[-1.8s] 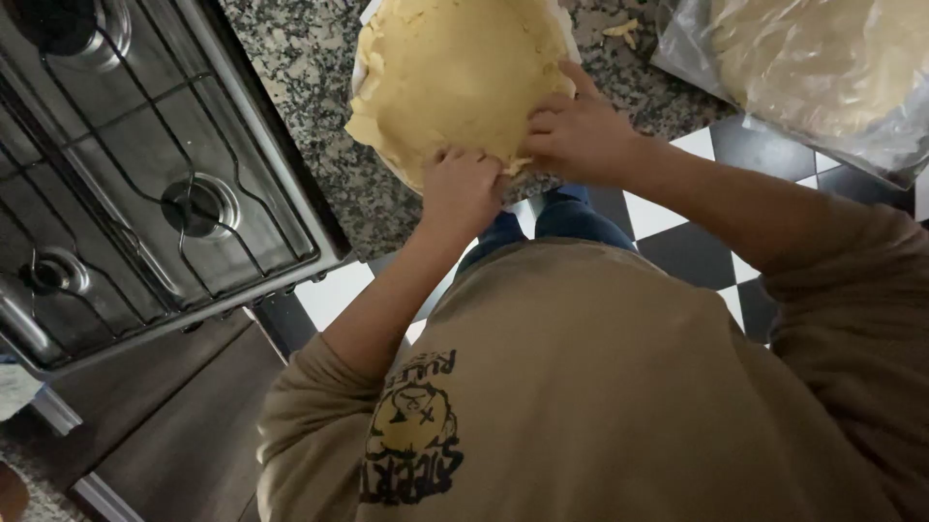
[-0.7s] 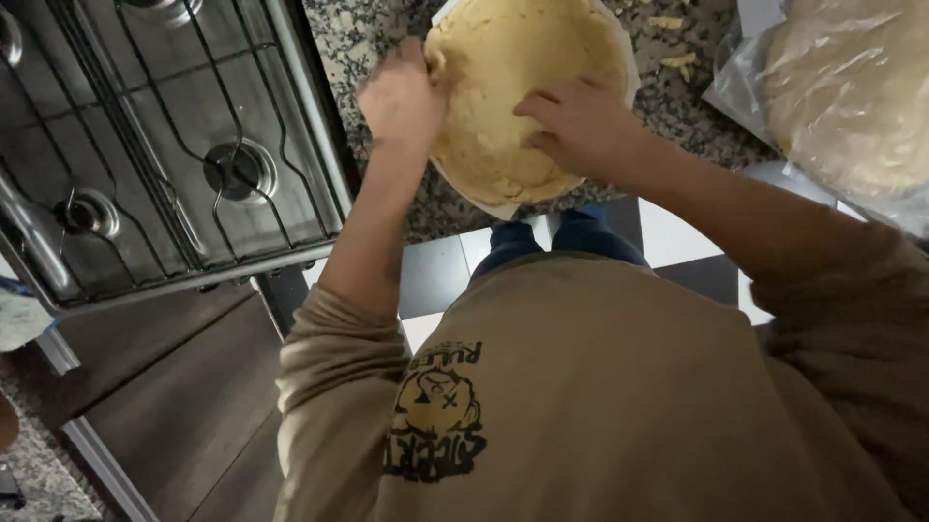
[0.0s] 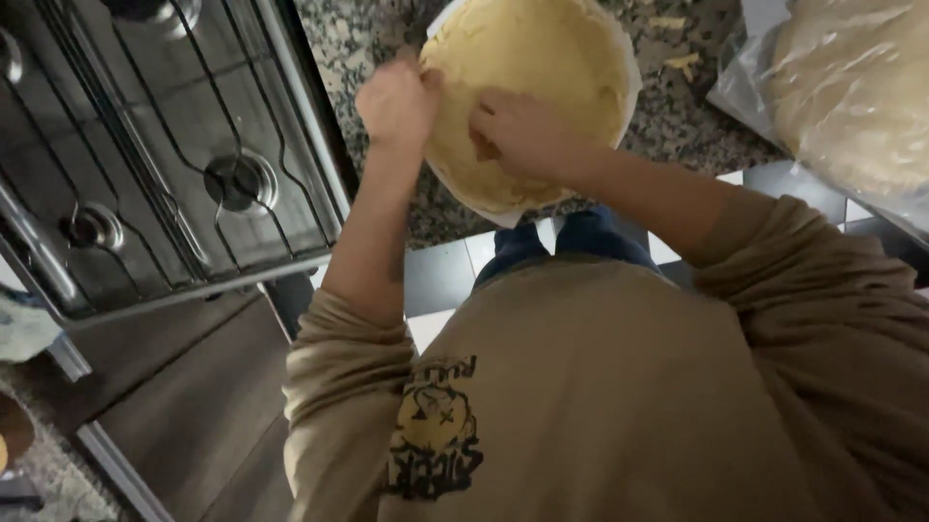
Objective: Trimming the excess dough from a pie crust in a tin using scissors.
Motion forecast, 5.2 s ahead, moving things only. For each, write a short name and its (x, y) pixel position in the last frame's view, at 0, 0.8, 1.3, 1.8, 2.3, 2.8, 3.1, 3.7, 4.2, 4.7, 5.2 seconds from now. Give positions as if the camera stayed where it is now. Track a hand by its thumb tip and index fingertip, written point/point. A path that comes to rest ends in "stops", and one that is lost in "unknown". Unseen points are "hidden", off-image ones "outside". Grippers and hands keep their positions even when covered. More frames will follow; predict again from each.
pie tin lined with dough: (528, 101) (530, 91) (515, 97) (508, 93) (513, 84) (514, 86) (520, 95) (519, 85) (508, 89) (486, 91) (492, 87)
left hand: (434, 71)/(412, 75) (449, 175)/(481, 122) (455, 203)/(481, 161) (493, 222)/(495, 199) (496, 219)/(492, 193) (463, 196)/(474, 167) (460, 192)/(465, 178) (461, 183)/(463, 167) (451, 182)/(459, 153) (506, 206)/(502, 198) (497, 207)/(492, 196)
right hand: (484, 162)/(484, 142) (462, 197)/(460, 187) (535, 201)/(512, 150) (537, 213)/(517, 188) (536, 207)/(511, 190) (491, 172)/(493, 164) (496, 174)/(496, 167) (474, 170)/(477, 157) (523, 169)/(527, 165) (628, 142)/(597, 116) (575, 169)/(553, 169)

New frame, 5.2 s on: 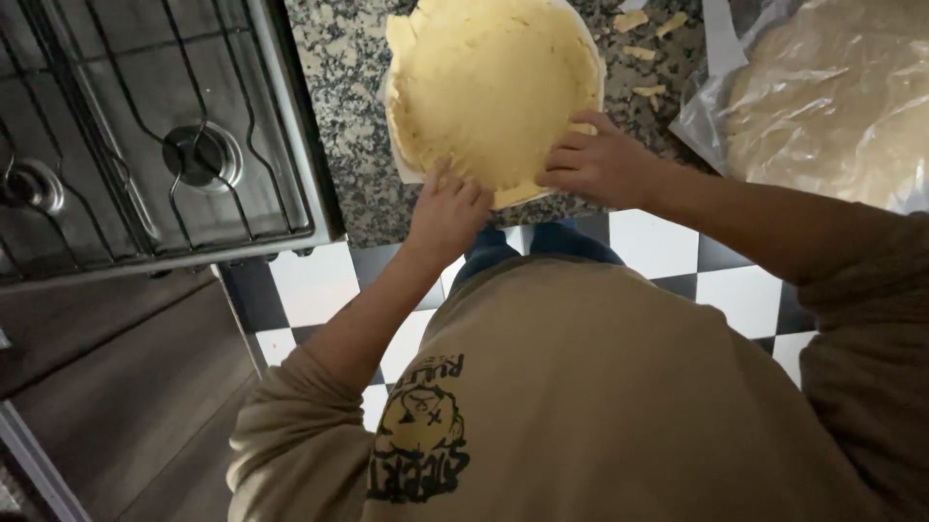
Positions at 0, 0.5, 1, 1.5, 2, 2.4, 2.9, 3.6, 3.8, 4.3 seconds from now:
pie tin lined with dough: (493, 96) (490, 93) (484, 97) (485, 98) (504, 91) (493, 111) (482, 80) (439, 87) (433, 92) (457, 67)
left hand: (486, 214)/(482, 203) (473, 207)/(478, 199) (451, 206)/(459, 201) (541, 222)/(509, 137) (524, 161)/(492, 96) outside/(403, 31) (427, 38)/(415, 13) (466, 129)/(485, 75) (520, 129)/(533, 90) (499, 90)/(500, 78)
right hand: (565, 185)/(544, 183) (537, 192)/(529, 190) (548, 184)/(542, 182) (462, 83)/(489, 85) (452, 55)/(471, 53) (438, 91)/(470, 76) (436, 127)/(434, 95) (523, 151)/(523, 131) outside outside

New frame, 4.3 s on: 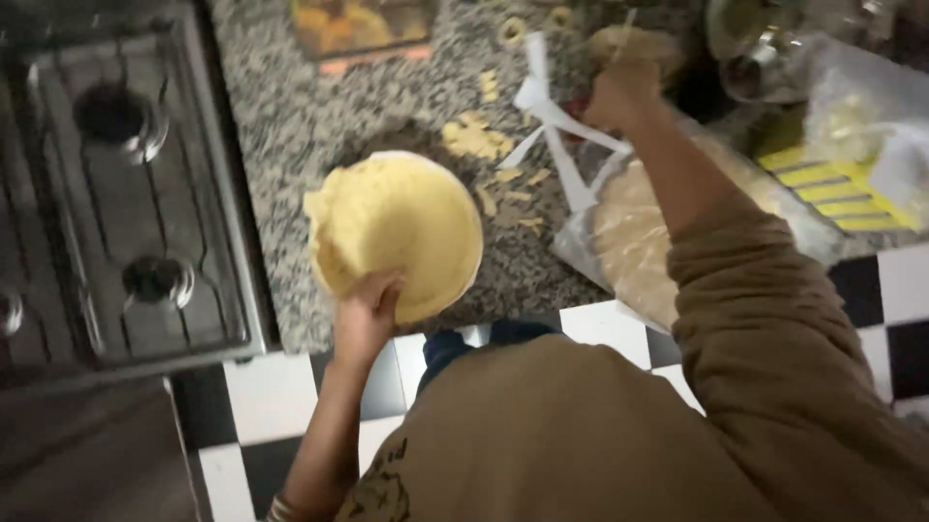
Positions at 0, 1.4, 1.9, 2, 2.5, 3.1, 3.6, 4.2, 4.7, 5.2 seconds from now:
pie tin lined with dough: (395, 236) (392, 242) (392, 242) (392, 242) (392, 242) (402, 252) (395, 247) (394, 262) (404, 261) (411, 263)
red-handled scissors: (584, 110) (566, 173) (470, 283) (461, 298) (574, 270) (538, 313) (511, 315) (476, 365) (472, 378) (480, 378)
left hand: (398, 283)/(399, 274) (476, 260)/(479, 245) (483, 298)/(480, 290) (463, 327)/(467, 304) (158, 294)/(144, 277) (347, 205)/(335, 195) (322, 218)/(298, 204) (406, 438)/(410, 344) (445, 430)/(430, 337) (435, 350)/(445, 314)
right hand: (583, 125)/(612, 106) (623, 165)/(622, 164) (484, 299)/(490, 277) (488, 308)/(493, 289) (573, 259)/(571, 260) (533, 317)/(532, 312) (511, 319)/(514, 309) (467, 378)/(501, 379) (460, 391)/(496, 395) (471, 392)/(510, 399)

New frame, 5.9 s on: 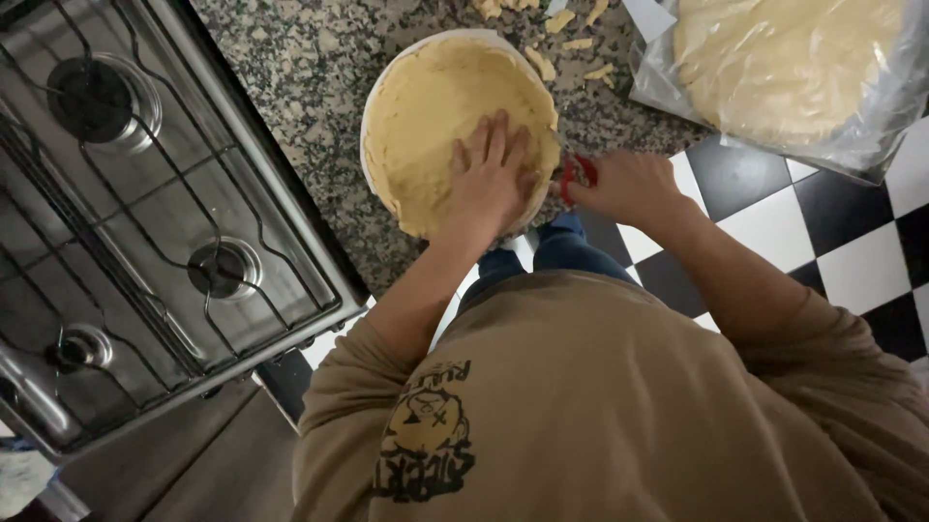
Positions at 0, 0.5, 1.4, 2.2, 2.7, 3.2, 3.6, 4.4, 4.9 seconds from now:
pie tin lined with dough: (460, 136) (461, 133) (461, 128) (454, 139) (452, 140) (442, 147) stops
red-handled scissors: (570, 168) (570, 158) (572, 139) (567, 134) (566, 125) (560, 130) (559, 134) (554, 126) (553, 117)
left hand: (532, 175)/(521, 130) (534, 173)/(523, 126) (530, 171)/(525, 123) (527, 166)/(524, 118) (522, 172)/(525, 121) (521, 163)/(512, 106) (514, 160)/(511, 106) (517, 158)/(493, 105) (517, 163)/(500, 109)
right hand: (559, 191)/(607, 195) (566, 176)/(605, 185) (575, 158)/(605, 154) (570, 155)/(609, 152) (576, 146)/(605, 133) (570, 152)/(598, 136) (567, 155)/(593, 134) (571, 145)/(593, 132) (568, 137)/(593, 123)

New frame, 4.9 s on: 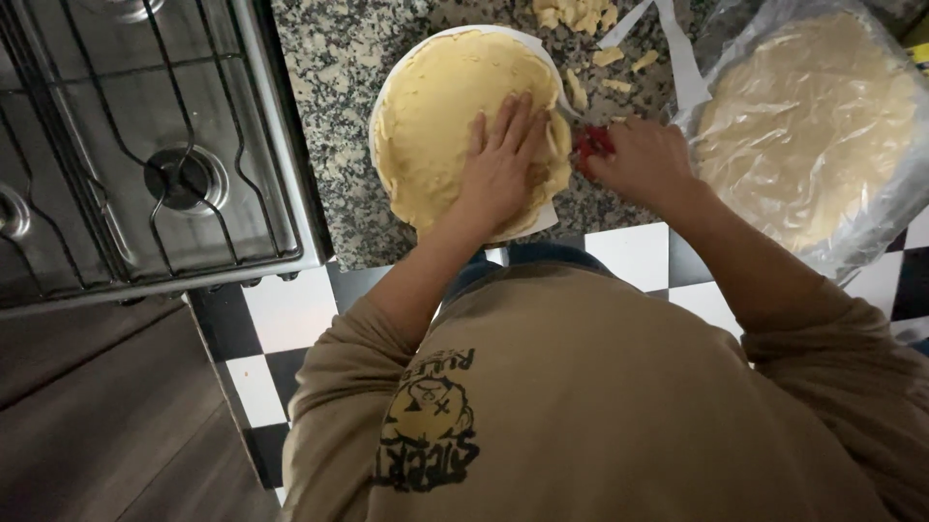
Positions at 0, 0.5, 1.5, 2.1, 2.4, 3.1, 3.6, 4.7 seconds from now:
red-handled scissors: (585, 135) (582, 136) (584, 132) (583, 129) (580, 125) (582, 112) (581, 101) (589, 108)
left hand: (539, 170)/(539, 111) (537, 174)/(541, 117) (539, 180)/(545, 120) (547, 134)/(545, 88) (541, 136)/(551, 87) (553, 142)/(540, 85) (550, 148)/(541, 89) (534, 123)/(523, 82)
right hand: (594, 159)/(620, 152) (590, 162)/(618, 147) (591, 156)/(618, 133) (586, 158)/(614, 138) (581, 148)/(609, 126) (587, 135)/(611, 117) (590, 123)/(614, 94) (596, 130)/(621, 105)

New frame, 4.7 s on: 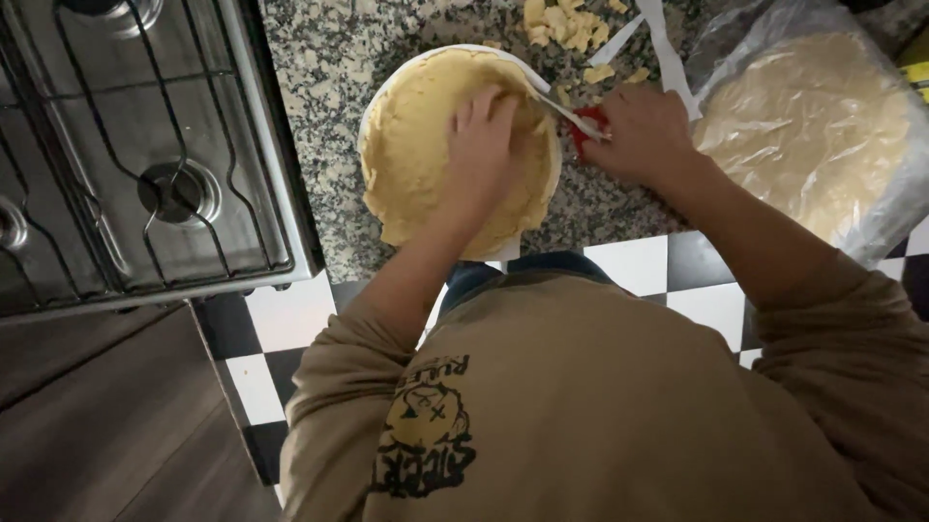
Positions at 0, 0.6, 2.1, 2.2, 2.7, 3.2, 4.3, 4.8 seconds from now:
red-handled scissors: (581, 123) (579, 116) (571, 129) (572, 125) (574, 122) (569, 111) (559, 94) (554, 90)
strip of dough: hidden hidden (510, 10) outside (529, 2) stops
left hand: (527, 138)/(515, 98) (530, 130)/(511, 105) (503, 30)/outside (508, 9)/outside (531, 66)/(535, 65) (514, 98)/(526, 64) (515, 55)/(513, 48) (521, 55)/(513, 47)
right hand: (587, 145)/(612, 120) (584, 148)/(601, 105) (576, 153)/(597, 124) (571, 150)/(594, 124) (570, 146)/(595, 122) (575, 133)/(595, 121) (578, 109)/(599, 86) (577, 104)/(596, 82)

